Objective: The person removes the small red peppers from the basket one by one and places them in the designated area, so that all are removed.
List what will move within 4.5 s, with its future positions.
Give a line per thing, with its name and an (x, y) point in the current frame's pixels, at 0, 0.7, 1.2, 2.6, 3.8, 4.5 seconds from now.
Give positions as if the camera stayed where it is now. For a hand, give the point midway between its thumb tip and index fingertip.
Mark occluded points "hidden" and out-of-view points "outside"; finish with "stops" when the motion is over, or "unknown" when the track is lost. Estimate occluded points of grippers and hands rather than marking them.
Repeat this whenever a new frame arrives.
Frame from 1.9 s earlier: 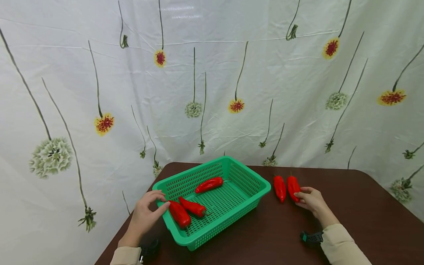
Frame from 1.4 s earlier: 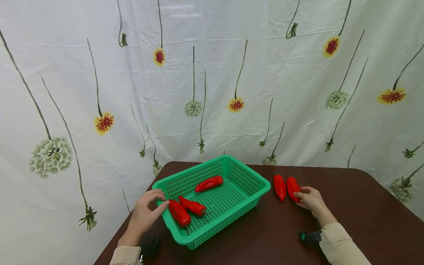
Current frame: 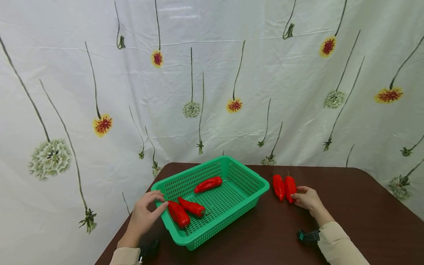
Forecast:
right hand: (286, 191) (288, 189) (288, 182) (238, 173) (205, 182) (188, 194)

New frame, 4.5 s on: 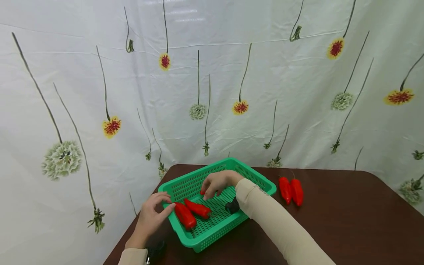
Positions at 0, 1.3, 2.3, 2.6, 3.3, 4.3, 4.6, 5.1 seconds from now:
small red pepper: (199, 210) (197, 209) (197, 209) (198, 209) (194, 205) (190, 188) (187, 186) (195, 174)
right hand: (194, 196) (193, 206) (196, 210) (196, 211) (193, 207) (189, 191) (188, 189) (194, 179)

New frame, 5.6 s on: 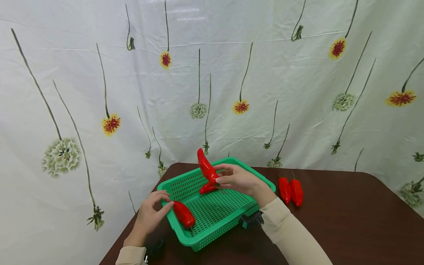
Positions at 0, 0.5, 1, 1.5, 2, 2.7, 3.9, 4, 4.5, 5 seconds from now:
small red pepper: (207, 168) (218, 171) (232, 173) (254, 170) (272, 170) (293, 168) (312, 190) (311, 192) (311, 195) (309, 196)
right hand: (205, 174) (217, 177) (231, 179) (250, 176) (266, 175) (286, 174) (305, 193) stops

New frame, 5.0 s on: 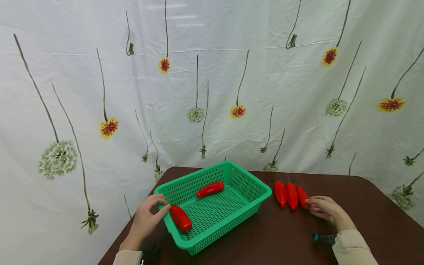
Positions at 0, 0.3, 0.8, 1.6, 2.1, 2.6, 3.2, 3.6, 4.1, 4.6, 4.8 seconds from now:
right hand: (299, 199) (298, 199) (300, 194) (268, 173) (233, 170) (217, 171) (213, 173) (210, 174) (206, 179) stops

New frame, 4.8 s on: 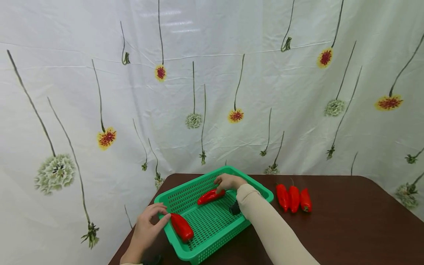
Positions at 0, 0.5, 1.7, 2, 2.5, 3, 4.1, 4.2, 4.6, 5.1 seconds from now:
small red pepper: (211, 196) (212, 205) (205, 212) (203, 212) (199, 204) (198, 200) (200, 182) (199, 181) (201, 178) (215, 175)
right hand: (206, 188) (207, 195) (205, 210) (203, 210) (199, 205) (198, 200) (198, 185) (198, 185) (199, 183) (212, 179)

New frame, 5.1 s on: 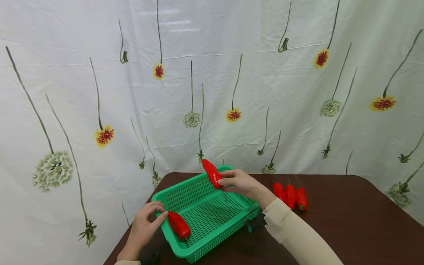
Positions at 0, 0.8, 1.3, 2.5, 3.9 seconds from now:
small red pepper: (213, 174) (235, 173) (243, 173) (269, 174) (308, 181)
right hand: (209, 178) (231, 178) (238, 178) (265, 179) (301, 184)

